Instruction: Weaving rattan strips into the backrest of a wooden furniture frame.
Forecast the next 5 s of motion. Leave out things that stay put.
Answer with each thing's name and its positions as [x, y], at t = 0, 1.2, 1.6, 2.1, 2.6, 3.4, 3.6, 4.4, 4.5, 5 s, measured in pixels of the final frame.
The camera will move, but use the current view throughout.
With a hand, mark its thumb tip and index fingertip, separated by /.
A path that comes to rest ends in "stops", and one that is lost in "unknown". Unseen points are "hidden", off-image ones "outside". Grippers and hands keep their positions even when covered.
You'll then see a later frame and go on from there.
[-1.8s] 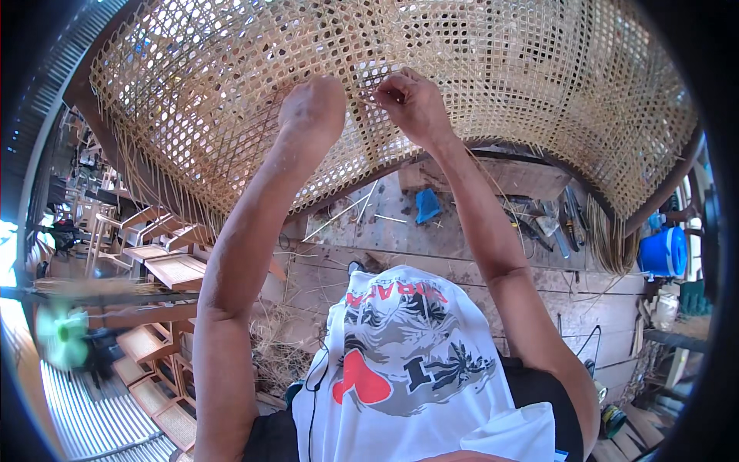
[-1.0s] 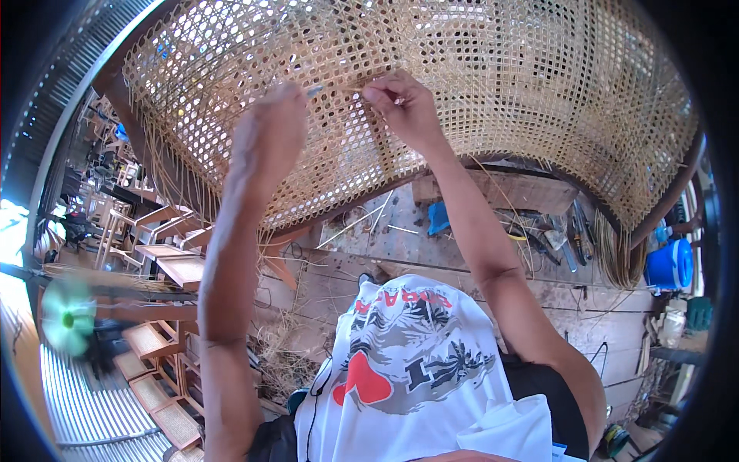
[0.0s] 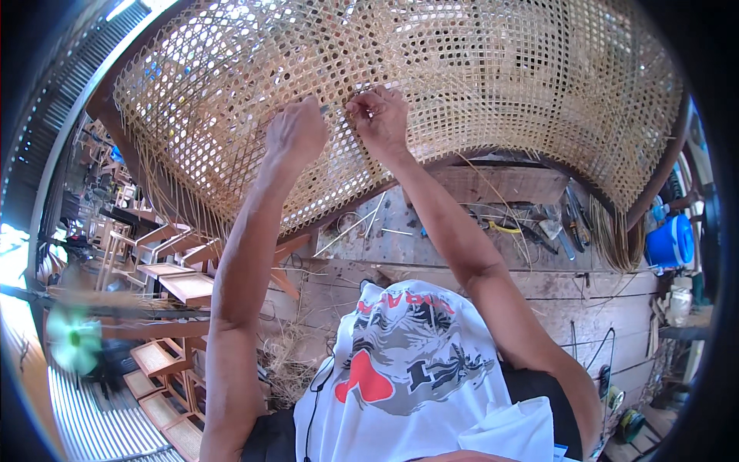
small metal weaving tool: [324, 110] [286, 77] hidden hidden hidden [286, 97] [265, 91] [161, 74] [149, 74] [281, 77]
thin rattan strip: [348, 107] [318, 77] [342, 103] [347, 99] [332, 99] [314, 90] [323, 89] [241, 94] [322, 101] [382, 101]
left hand: [293, 115]/[288, 118] [261, 85]/[243, 96] [273, 116]/[273, 112] [289, 106]/[284, 108] [272, 99]/[255, 109] [245, 115]/[248, 116] [256, 112]/[258, 117] [96, 138]/[101, 131] [135, 94]/[129, 96] [249, 98]/[241, 94]
right hand: [333, 112]/[331, 110] [306, 101]/[307, 96] [330, 110]/[331, 110] [333, 104]/[333, 102] [312, 118]/[316, 112] [303, 98]/[304, 95] [310, 102]/[314, 102] [300, 125]/[309, 113] [335, 116]/[348, 110] [388, 108]/[386, 118]

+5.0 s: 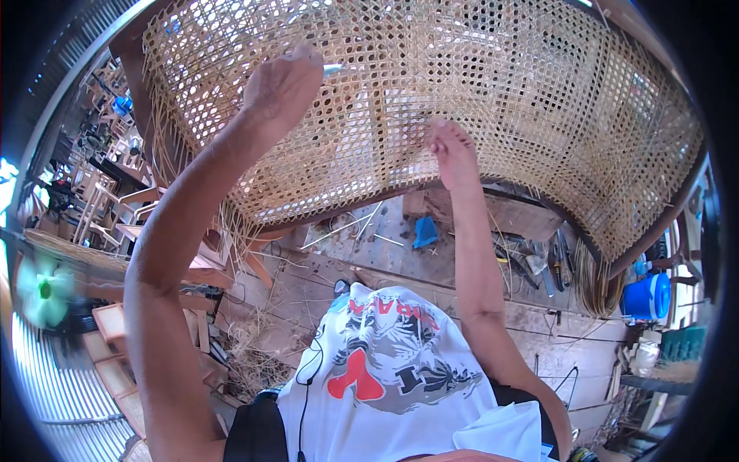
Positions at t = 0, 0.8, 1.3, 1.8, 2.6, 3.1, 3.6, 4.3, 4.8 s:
small metal weaving tool: [331, 69] [282, 52] [333, 75] [294, 21] [301, 46] [255, 43] [343, 85] [330, 110] [327, 69]
thin rattan strip: [416, 118] [383, 114] [380, 118] [337, 66] [270, 83] [304, 61] [426, 84] [361, 88] [377, 121]
left hand: [295, 81]/[287, 74] [238, 51]/[243, 38] [301, 64]/[288, 71] [266, 23]/[256, 7] [272, 58]/[264, 73] [228, 51]/[228, 57] [304, 91]/[305, 89] [290, 122]/[306, 116] [296, 75]/[294, 76]
right hand: [419, 126]/[415, 135] [366, 123]/[371, 117] [362, 120]/[365, 117] [359, 70]/[364, 58] [409, 91]/[404, 88] [300, 54]/[304, 56] [462, 66]/[453, 67] [350, 100]/[351, 93] [365, 111]/[368, 107]

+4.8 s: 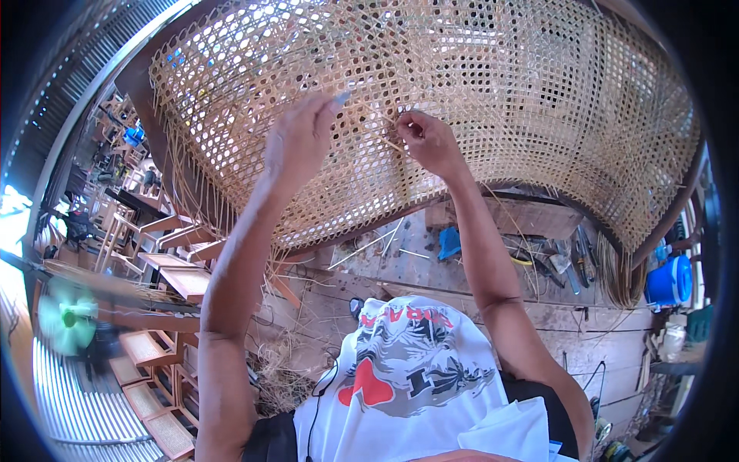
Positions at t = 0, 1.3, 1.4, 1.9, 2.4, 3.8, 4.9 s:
small metal weaving tool: [341, 99] [333, 106] [332, 106] [331, 106] [323, 107] [309, 95] hidden
thin rattan strip: [393, 142] [387, 124] [382, 126] [354, 121] [381, 138] [331, 101] [329, 97]
left hand: [312, 108]/[310, 108] [293, 115]/[297, 115] [296, 115]/[299, 117] [289, 117]/[290, 118] [280, 120]/[283, 124] [273, 109]/[270, 112] [293, 102]/[275, 113]
right hand: [380, 133]/[382, 128] [387, 107]/[388, 108] [375, 107]/[377, 106] [343, 115]/[342, 113] [357, 114]/[362, 113] [315, 102]/[319, 99] [315, 116]/[319, 110]

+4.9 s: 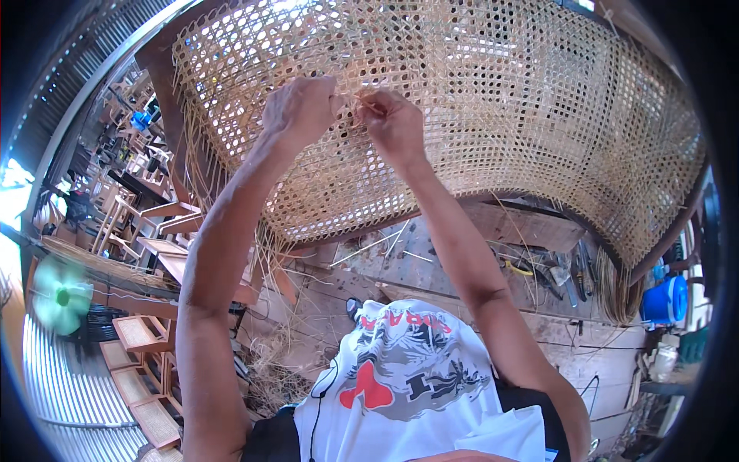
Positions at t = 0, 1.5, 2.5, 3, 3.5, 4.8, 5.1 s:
small metal weaving tool: hidden hidden hidden [315, 63] [201, 46] hidden [314, 66]
thin rattan strip: [354, 98] [332, 89] [298, 84] [405, 128] [348, 110] hidden [473, 78]
left hand: [321, 100]/[301, 108] [294, 94]/[285, 95] [254, 69]/[232, 93] [296, 75]/[275, 71] [195, 47]/[185, 41] unknown
right hand: [339, 116]/[343, 109] [323, 98]/[326, 92] [288, 125]/[306, 111] [384, 118]/[391, 132] [337, 118]/[350, 108] outside [474, 78]/[469, 61]

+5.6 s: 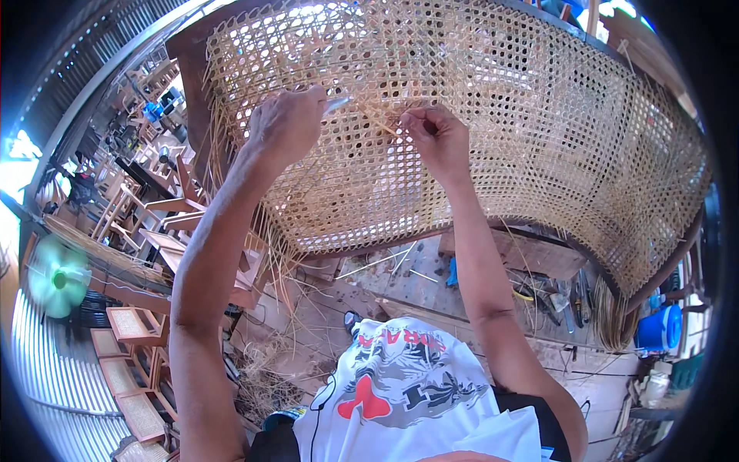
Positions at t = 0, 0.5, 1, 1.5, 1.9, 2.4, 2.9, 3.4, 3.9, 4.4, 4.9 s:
small metal weaving tool: [336, 105] [348, 101] [333, 93] [316, 86] [300, 79] [276, 69] [248, 60] [301, 85] [294, 82] [288, 79] [281, 76]
thin rattan strip: [383, 122] [376, 122] [317, 89] [340, 94] [354, 99] [338, 94] [309, 55] [329, 88] [323, 78] [284, 63] [311, 75]
left hand: [302, 105]/[297, 110] [309, 105]/[309, 106] [277, 81]/[250, 87] [282, 93]/[277, 96] [290, 92]/[286, 97] [309, 89]/[291, 97] [255, 64]/[227, 70] [273, 85]/[267, 89] [282, 83]/[276, 90] [225, 63]/[202, 66] [244, 85]/[244, 90]
right hand: [384, 123]/[385, 120] [371, 111]/[372, 109] [348, 89]/[366, 84] [330, 100]/[332, 93] [345, 101]/[349, 103] [322, 110]/[331, 104] [315, 71]/[319, 60] [321, 95]/[328, 98] [315, 91]/[320, 90] [291, 96]/[305, 72] [297, 84]/[303, 82]

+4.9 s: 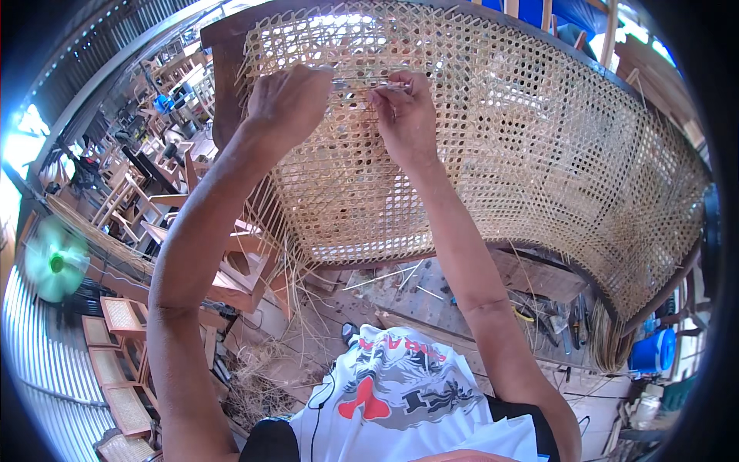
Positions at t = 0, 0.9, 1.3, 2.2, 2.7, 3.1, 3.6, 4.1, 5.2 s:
small metal weaving tool: [339, 85] [244, 43] [203, 31] [318, 81] [340, 68] [333, 69] [324, 70] [315, 71] hidden
thin rattan strip: [367, 90] [365, 86] [379, 145] [341, 126] [384, 118] [390, 114] [278, 7] [357, 76] [320, 66]
left hand: [300, 87]/[297, 93] [336, 80]/[308, 82] [224, 30]/[192, 52] [307, 88]/[301, 72] [322, 80]/[304, 71] [297, 59]/[291, 43] [232, 3]/[206, 4] [283, 69]/[274, 75] [224, 35]/[208, 39]
right hand: [353, 96]/[358, 95] [338, 111]/[354, 94] [408, 133]/[385, 146] [327, 131]/[336, 132] [373, 123]/[381, 119] [382, 124]/[386, 120] [307, 30]/[306, 24] [353, 82]/[354, 80] [315, 78]/[323, 75]

